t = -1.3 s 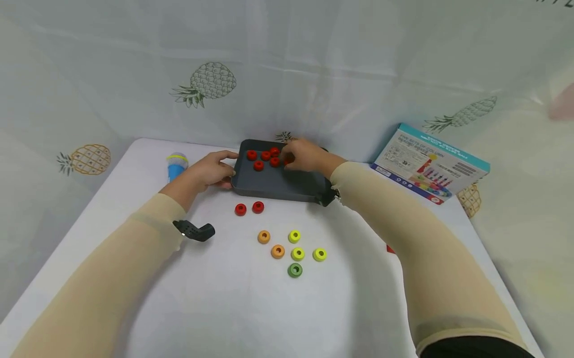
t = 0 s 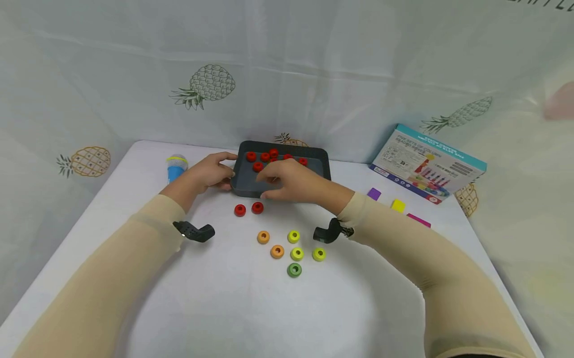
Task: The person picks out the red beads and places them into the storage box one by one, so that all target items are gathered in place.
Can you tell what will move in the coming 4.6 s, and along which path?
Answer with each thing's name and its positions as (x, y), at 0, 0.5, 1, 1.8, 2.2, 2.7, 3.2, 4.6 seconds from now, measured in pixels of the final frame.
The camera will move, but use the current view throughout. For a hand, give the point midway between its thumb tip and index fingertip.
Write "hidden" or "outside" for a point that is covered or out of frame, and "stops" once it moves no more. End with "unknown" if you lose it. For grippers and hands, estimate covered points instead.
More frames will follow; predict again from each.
red bead: (257, 208) (257, 209) (259, 215) (289, 160) (300, 162) (301, 164) stops
red bead: (239, 210) (239, 210) (239, 210) (239, 210) (239, 210) (239, 210) (239, 210) (255, 192)
right hand: (259, 191) (252, 217) (256, 219) (287, 164) (297, 166) (298, 165) (251, 197) (248, 199)

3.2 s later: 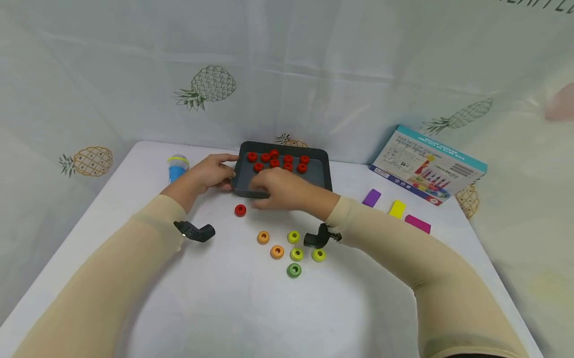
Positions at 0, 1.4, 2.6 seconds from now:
red bead: (240, 210) (255, 193) (275, 172)
right hand: (252, 198) (248, 199) (270, 176)

